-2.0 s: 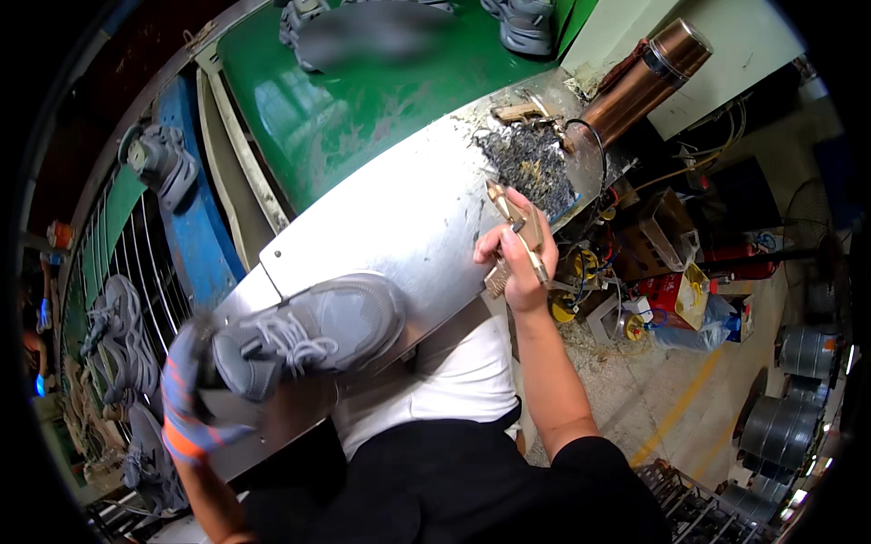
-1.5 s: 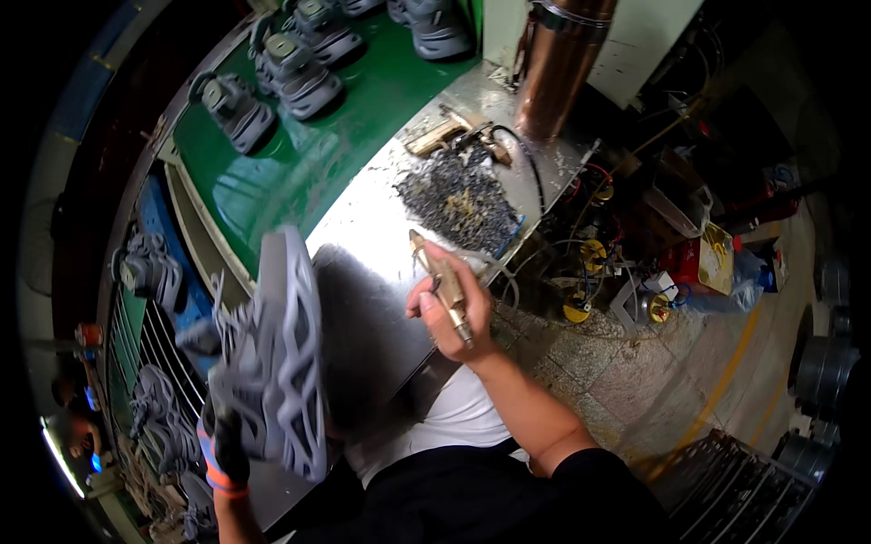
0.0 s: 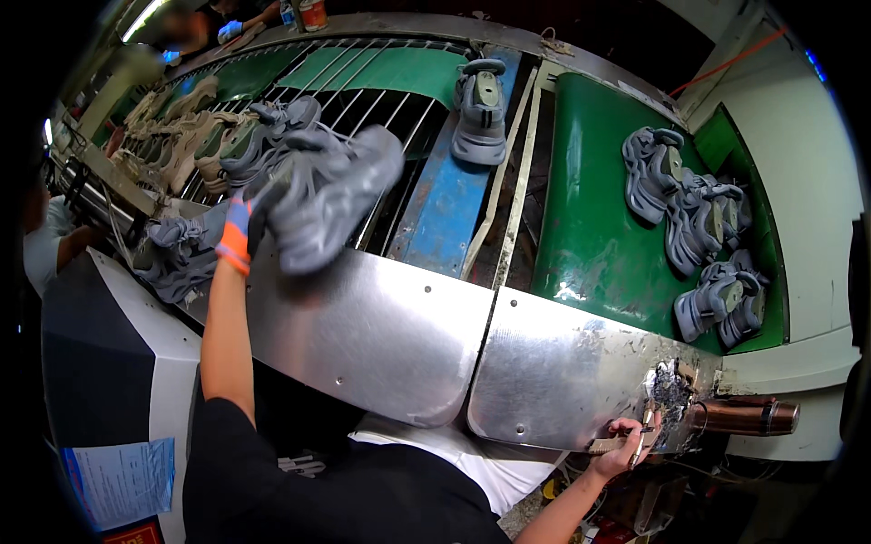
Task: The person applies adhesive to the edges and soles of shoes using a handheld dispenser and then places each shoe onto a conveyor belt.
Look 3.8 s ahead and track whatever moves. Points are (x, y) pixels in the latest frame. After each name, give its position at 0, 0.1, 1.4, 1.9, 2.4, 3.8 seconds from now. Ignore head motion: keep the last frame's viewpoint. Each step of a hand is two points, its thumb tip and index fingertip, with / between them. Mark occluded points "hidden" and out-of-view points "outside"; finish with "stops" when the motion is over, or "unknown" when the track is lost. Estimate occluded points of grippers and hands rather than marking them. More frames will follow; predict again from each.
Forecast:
handheld metal adhesive dispenser: (640, 435) (638, 437) (585, 450) (591, 417) (545, 428) (482, 442)
gray sneaker: (331, 199) (355, 251) (529, 431) (509, 422) (494, 385) (424, 317)
left hand: (279, 189)/(282, 179) (302, 253)/(296, 222) (504, 366)/(534, 223) (511, 353)/(530, 206) (472, 291)/(499, 181) (356, 221)/(369, 175)
right hand: (640, 430)/(658, 411) (639, 431)/(657, 412) (580, 458)/(593, 411) (553, 431)/(588, 360) (523, 433)/(547, 386) (463, 444)/(481, 413)

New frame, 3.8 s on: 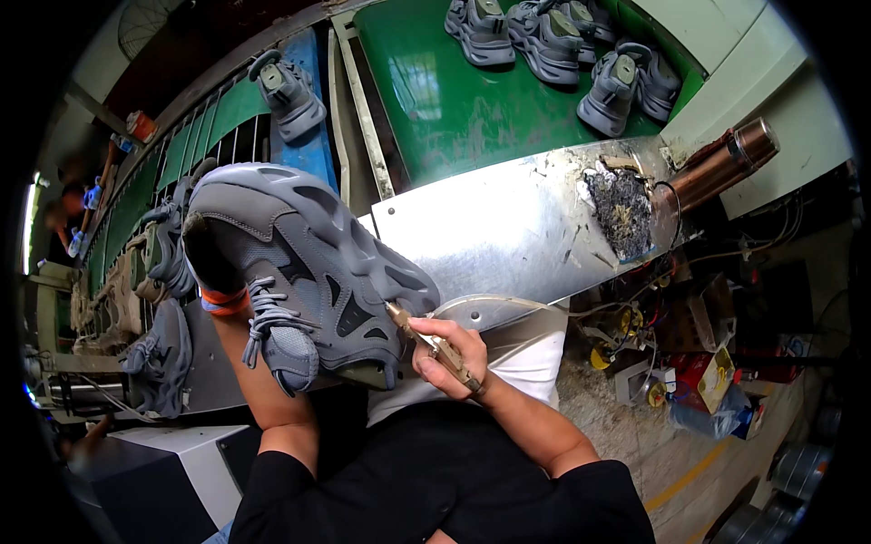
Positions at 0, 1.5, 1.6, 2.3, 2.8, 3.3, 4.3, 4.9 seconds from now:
handheld metal adhesive dispenser: (435, 348) (388, 324) (387, 325) (474, 367) (500, 352) (504, 310) (600, 253) (613, 260)
gray sneaker: (310, 272) (315, 314) (314, 312) (340, 300) (347, 296) (346, 286) (414, 48) (443, 36)
left hand: (213, 241)/(214, 204) (301, 395)/(343, 401) (302, 394)/(345, 400) (362, 362)/(416, 375) (402, 320)/(464, 334) (421, 356)/(439, 308) (388, 48)/(380, 32) (262, 148)/(248, 122)
right hand: (422, 362)/(411, 320) (371, 329)/(365, 291) (371, 332)/(364, 295) (459, 377)/(443, 345) (476, 361)/(470, 322) (490, 319)/(489, 278) (591, 247)/(596, 221) (609, 252)/(621, 227)

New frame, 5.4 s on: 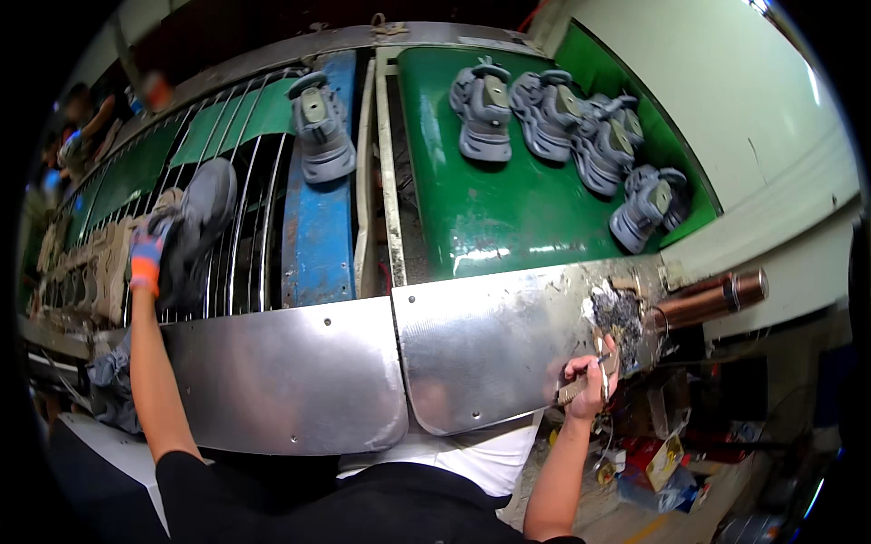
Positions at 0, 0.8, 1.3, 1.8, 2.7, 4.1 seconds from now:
handheld metal adhesive dispenser: (596, 373) (587, 369) (569, 394) (514, 436) (469, 407) (425, 423)
gray sneaker: (195, 228) (349, 401) (386, 440) (396, 436) (384, 383) (287, 393)
left hand: (164, 235)/(156, 218) (360, 405)/(373, 357) (334, 423)/(282, 265) (379, 398)/(346, 243) (321, 292)/(323, 196) (218, 442)/(234, 432)
right hand: (596, 362)/(608, 337) (586, 362)/(598, 335) (570, 385)/(574, 359) (481, 459)/(474, 384) (454, 421)/(448, 372) (411, 430)/(408, 390)

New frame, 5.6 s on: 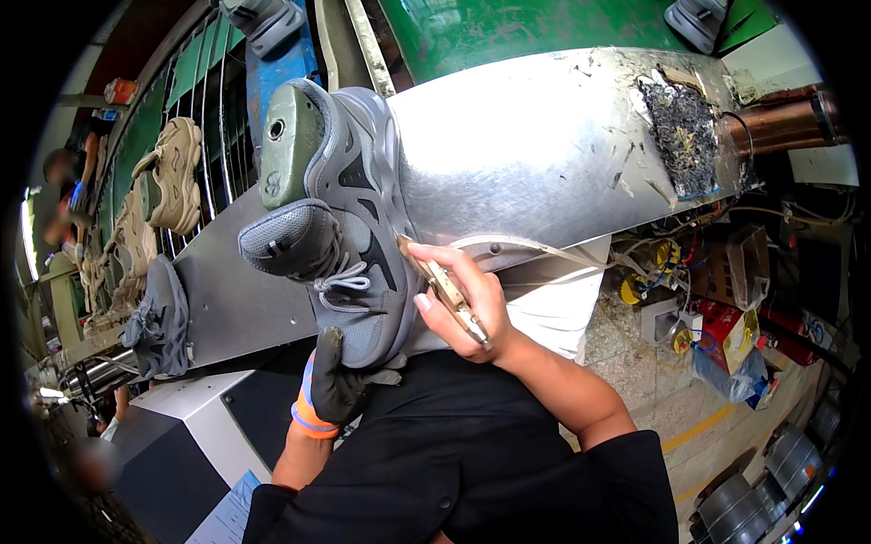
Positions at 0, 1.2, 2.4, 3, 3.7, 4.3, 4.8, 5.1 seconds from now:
handheld metal adhesive dispenser: (444, 290) (572, 311) (540, 161) (524, 136) (643, 176) (656, 192) stops
gray sneaker: (335, 228) (385, 193) (377, 188) (378, 189) (334, 70) outside outside outside
left hand: (324, 328)/(375, 320) (485, 224)/(556, 251) (309, 280)/(278, 218) (316, 291)/(276, 229) (262, 112)/(249, 74) outside (153, 284)/(138, 294) (187, 311)/(151, 298)
right hand: (427, 300)/(419, 247) (541, 311)/(556, 254) (522, 143)/(509, 106) (506, 136)/(521, 83) (628, 174)/(643, 132) (648, 179)/(663, 144) (655, 160)/(666, 126) (661, 164)/(674, 129)

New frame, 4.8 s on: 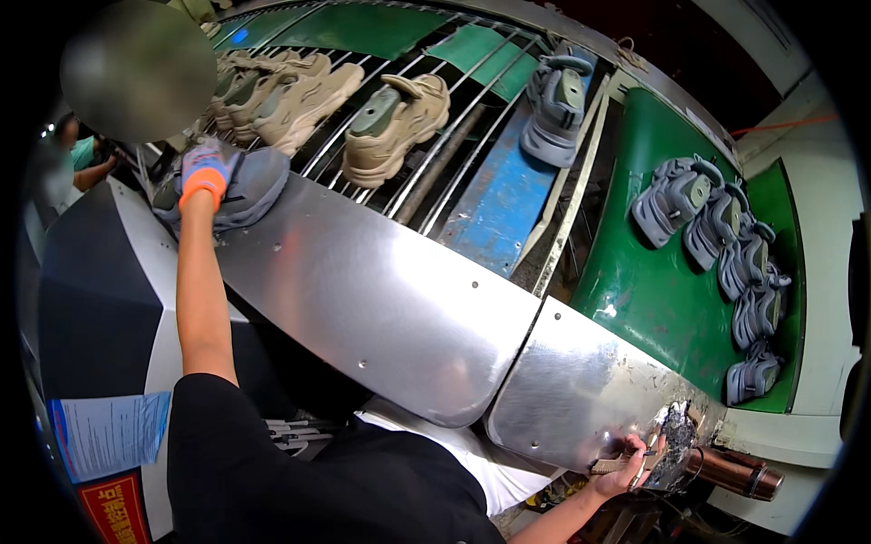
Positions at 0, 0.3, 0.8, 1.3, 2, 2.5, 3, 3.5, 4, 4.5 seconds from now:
handheld metal adhesive dispenser: (634, 464) (631, 464) (627, 457) (629, 484) (638, 516) (606, 446) (558, 449) (535, 457) (516, 460) (494, 419)
gray sneaker: (231, 190) (239, 216) (230, 248) (319, 361) (589, 474) (598, 411) (586, 390) (528, 334) (485, 321) (404, 316)
left hand: (241, 152)/(218, 138) (248, 221)/(229, 164) (257, 264)/(271, 194) (252, 286)/(212, 216) (597, 437)/(679, 315) (609, 315)/(649, 225) (594, 247)/(617, 188) (519, 223)/(536, 164) (438, 201)/(449, 158) (298, 319)/(324, 318)
right hand: (642, 452)/(662, 434) (643, 455)/(664, 439) (633, 449)/(656, 432) (639, 475)/(654, 464) (604, 519)/(665, 467) (586, 442)/(620, 405) (539, 447)/(570, 415) (519, 456)/(547, 427) (499, 463)/(524, 433) (480, 416)/(512, 386)

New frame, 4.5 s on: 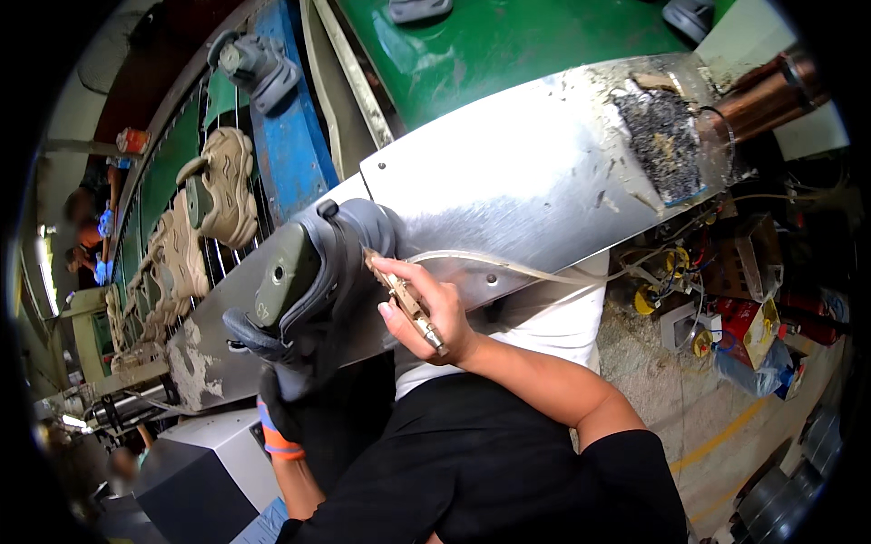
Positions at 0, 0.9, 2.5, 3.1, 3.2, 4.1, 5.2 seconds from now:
handheld metal adhesive dispenser: (406, 299) (446, 307) (627, 200) (631, 208) (636, 210) (643, 211) (647, 214)
gray sneaker: (310, 292) (326, 264) (372, 229) (583, 12) (607, 4) stops
beige sneaker: (222, 188) (222, 188) (222, 188) (222, 188) (222, 188) (178, 330) (164, 379)
beige sneaker: (181, 248) (181, 248) (181, 248) (181, 248) (181, 248) (181, 248) (200, 308)
left hand: (260, 368)/(284, 348) (341, 342)/(397, 334) (290, 296)/(255, 219) outside (459, 38)/outside (165, 376)/(166, 368) (178, 352)/(167, 359)
right hand: (391, 309)/(383, 259) (423, 317)/(407, 282) (612, 197)/(614, 159) (621, 200)/(632, 161) (627, 204)/(636, 167) (632, 191)/(640, 153) (638, 194)/(646, 153)

